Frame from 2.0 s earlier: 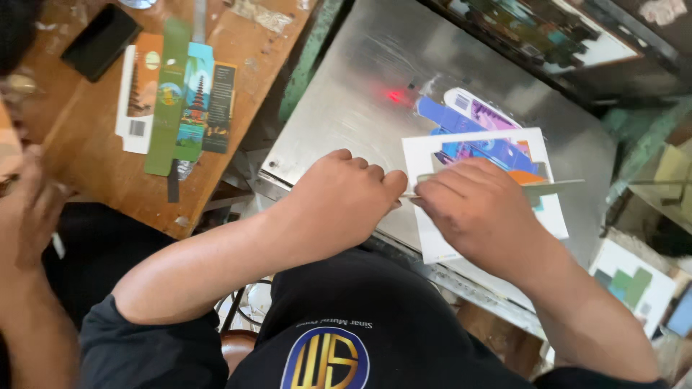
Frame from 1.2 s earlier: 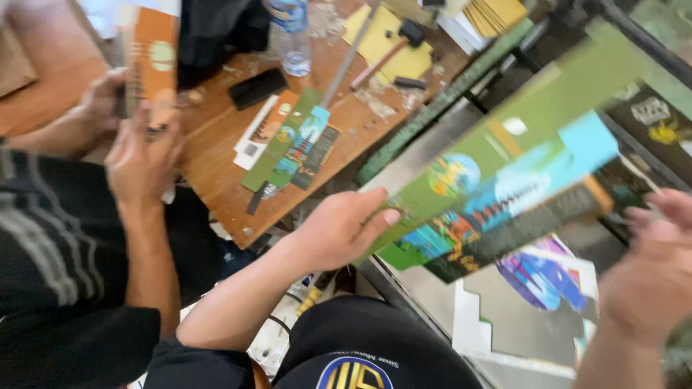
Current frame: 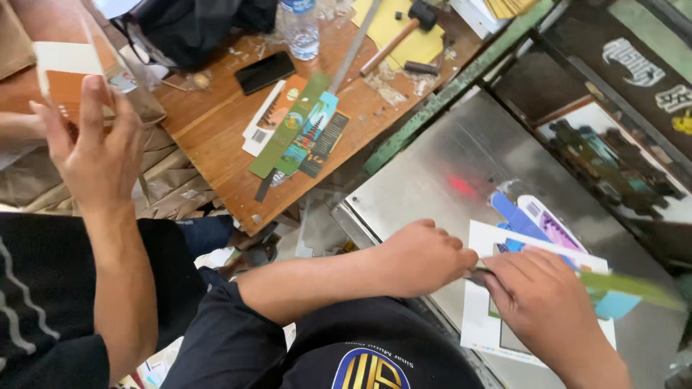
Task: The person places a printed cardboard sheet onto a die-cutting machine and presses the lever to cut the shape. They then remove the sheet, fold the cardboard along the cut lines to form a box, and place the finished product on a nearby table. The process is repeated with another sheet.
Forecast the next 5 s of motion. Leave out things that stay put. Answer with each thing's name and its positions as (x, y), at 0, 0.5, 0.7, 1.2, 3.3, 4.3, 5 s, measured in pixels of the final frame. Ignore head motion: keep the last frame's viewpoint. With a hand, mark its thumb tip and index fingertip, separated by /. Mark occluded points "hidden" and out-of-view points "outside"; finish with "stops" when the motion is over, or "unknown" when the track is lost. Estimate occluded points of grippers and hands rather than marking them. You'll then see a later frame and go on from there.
die-cut colorful box blank: (573, 283) (522, 205) (547, 209) (572, 233) outside outside outside
left hand: (466, 276)/(453, 270) (445, 233)/(419, 221) (462, 238)/(449, 214) (499, 279)/(503, 206) (664, 382)/(651, 371) outside outside

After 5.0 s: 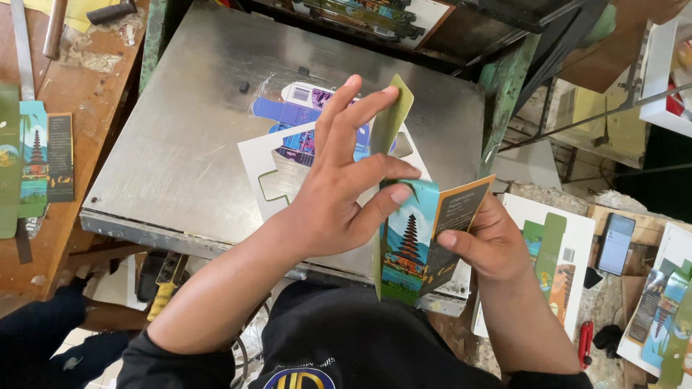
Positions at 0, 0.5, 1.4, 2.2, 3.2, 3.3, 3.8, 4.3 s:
die-cut colorful box blank: (416, 229) (410, 188) (411, 237) (405, 252) (389, 228) (389, 229) (387, 224) (376, 222)
left hand: (407, 192)/(415, 181) (424, 219)/(422, 215) (417, 222)/(415, 213) (389, 236)/(385, 236) (352, 245)/(363, 210) (347, 242)/(374, 204) (375, 236)/(380, 217) (365, 231)/(351, 182)
right hand: (446, 240)/(442, 212) (443, 232)/(441, 219) (442, 235)/(445, 231) (443, 237)/(447, 235) (417, 244)/(417, 190) (416, 240)/(412, 198) (404, 236)/(406, 219) (427, 210)/(426, 208)

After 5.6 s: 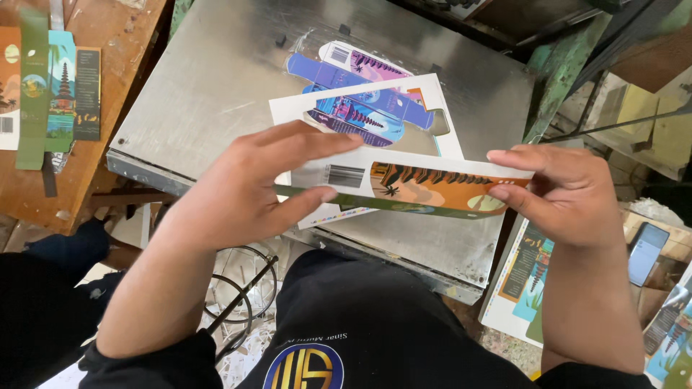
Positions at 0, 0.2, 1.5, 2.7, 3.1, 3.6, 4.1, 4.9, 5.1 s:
die-cut colorful box blank: (411, 186) (416, 193) (416, 221) (431, 223) (426, 210) (424, 183) (415, 178) (417, 174) (433, 160)
left hand: (333, 196)/(352, 147) (353, 187)/(372, 152) (391, 205)/(385, 210) (378, 216)/(376, 227) (362, 208)/(358, 222) (340, 185)/(346, 201) (336, 182)/(337, 199) (332, 176)/(341, 175) (323, 183)/(342, 156)
right hand: (496, 196)/(499, 162) (497, 215)/(507, 166) (428, 213)/(420, 211) (493, 198)/(476, 161) (504, 183)/(491, 131) (509, 199)/(474, 145) (493, 194)/(487, 167) (504, 173)/(519, 169) (529, 165)/(540, 160)

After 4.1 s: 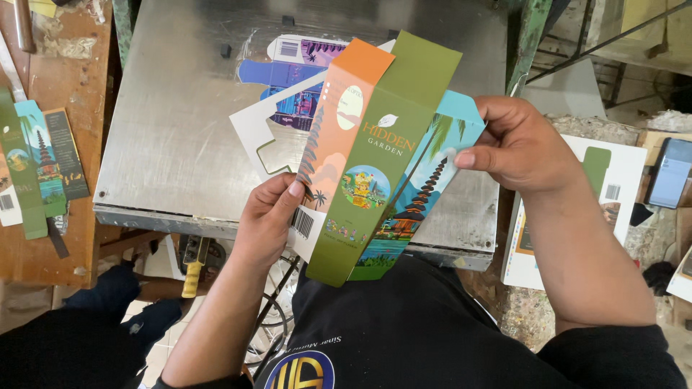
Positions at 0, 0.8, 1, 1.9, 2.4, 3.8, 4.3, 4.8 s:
die-cut colorful box blank: (378, 168) (383, 161) (393, 143) (418, 132) (409, 138) (382, 140) (341, 146) (159, 141)
left hand: (301, 190)/(307, 207) (298, 183)/(308, 180) (286, 195)/(301, 161) (292, 232)/(298, 171) (287, 216)/(290, 163) (272, 199)/(267, 162) (239, 212)/(235, 175) (101, 194)/(91, 181)
right hand: (461, 166)/(450, 138) (474, 137)/(489, 129) (498, 122)/(510, 114) (536, 118)/(536, 94) (524, 128)/(527, 116) (496, 154)/(512, 133) (447, 161)/(462, 142) (325, 173)/(326, 138)

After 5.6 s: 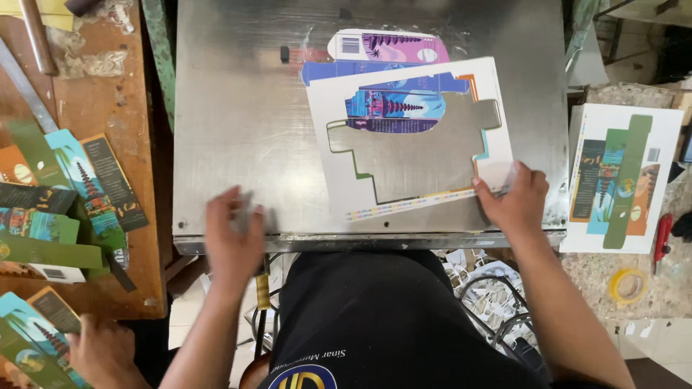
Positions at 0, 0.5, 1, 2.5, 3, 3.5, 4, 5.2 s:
white cardboard offcut frame: (411, 143) (442, 157) (438, 159) (283, 342) hidden hidden hidden hidden
uncut printed cardboard sheet: (621, 180) (621, 180) (621, 180) (681, 175) (415, 91) (379, 74) (383, 69) (408, 19)
left hand: (256, 214)/(236, 193) (339, 224)/(312, 208) (349, 231)/(318, 207) (298, 377)/(291, 373) (303, 321)/(274, 316) (348, 271)/(326, 267) (412, 87)/(414, 68) outside
right hand: (479, 190)/(516, 171) (468, 230)/(502, 218) (550, 238)/(571, 240) (652, 245)/(640, 238) (489, 173)/(488, 151) (460, 152)/(445, 122) (442, 121)/(448, 77) (425, 50)/(452, 18)

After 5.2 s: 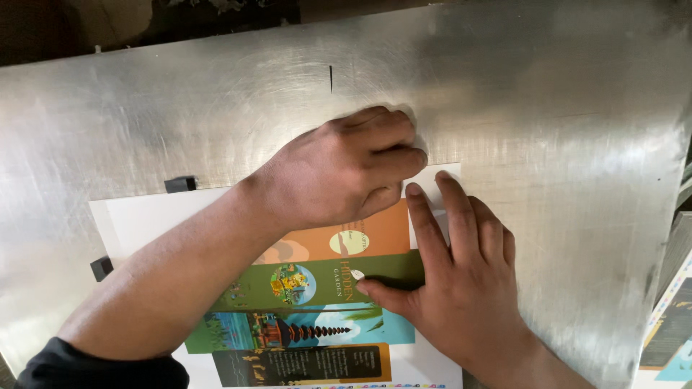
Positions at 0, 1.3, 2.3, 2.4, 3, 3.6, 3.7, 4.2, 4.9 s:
left hand: (395, 162)/(398, 177) (400, 168)/(385, 177) (397, 165)/(377, 179) (389, 160)/(375, 177) (403, 163)/(377, 179) (191, 115)/(207, 93) (194, 205)/(192, 172) outside outside
right hand: (354, 286)/(414, 196) (355, 287)/(416, 199) (351, 286)/(412, 200) (350, 285)/(412, 201) (353, 287)/(415, 201) (360, 286)/(414, 201) (366, 283)/(420, 200) outside/(486, 355) outside/(461, 381)

